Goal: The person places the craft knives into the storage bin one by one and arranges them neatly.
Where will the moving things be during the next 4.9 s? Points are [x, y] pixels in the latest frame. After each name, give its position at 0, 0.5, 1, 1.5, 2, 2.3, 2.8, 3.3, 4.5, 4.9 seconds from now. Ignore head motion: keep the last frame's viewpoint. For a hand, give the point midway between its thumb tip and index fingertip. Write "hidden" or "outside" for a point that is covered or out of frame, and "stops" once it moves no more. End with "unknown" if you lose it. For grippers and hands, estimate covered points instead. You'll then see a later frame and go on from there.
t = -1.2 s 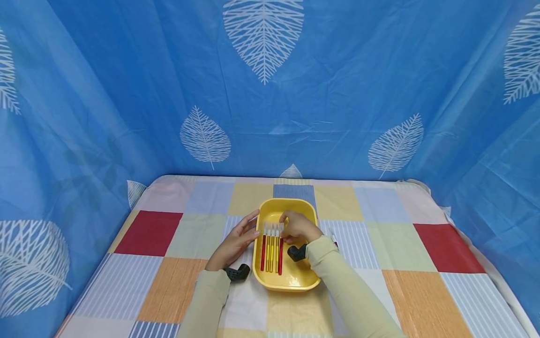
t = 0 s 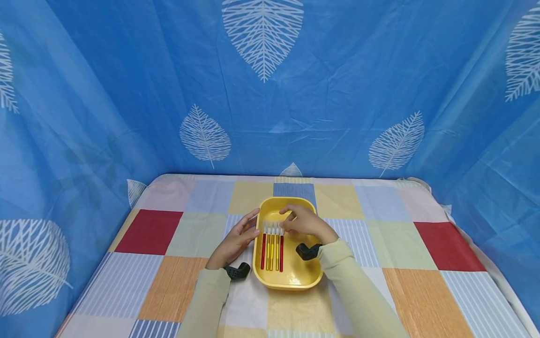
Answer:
right hand: [282, 220] [288, 216] [306, 214] [329, 212] [333, 215] [335, 216] [335, 227] [335, 232] [337, 229] [337, 226]

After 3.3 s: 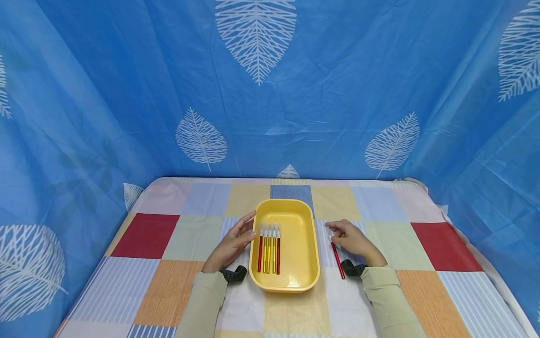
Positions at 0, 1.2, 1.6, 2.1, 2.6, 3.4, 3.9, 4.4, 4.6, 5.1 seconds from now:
red craft knife: [336, 253] [338, 251] [337, 249] [334, 248] [328, 247] [316, 247] [305, 246] [296, 244] [293, 245] [286, 246]
right hand: [332, 233] [334, 231] [334, 227] [334, 225] [327, 224] [314, 224] [302, 221] [293, 220] [290, 221] [284, 224]

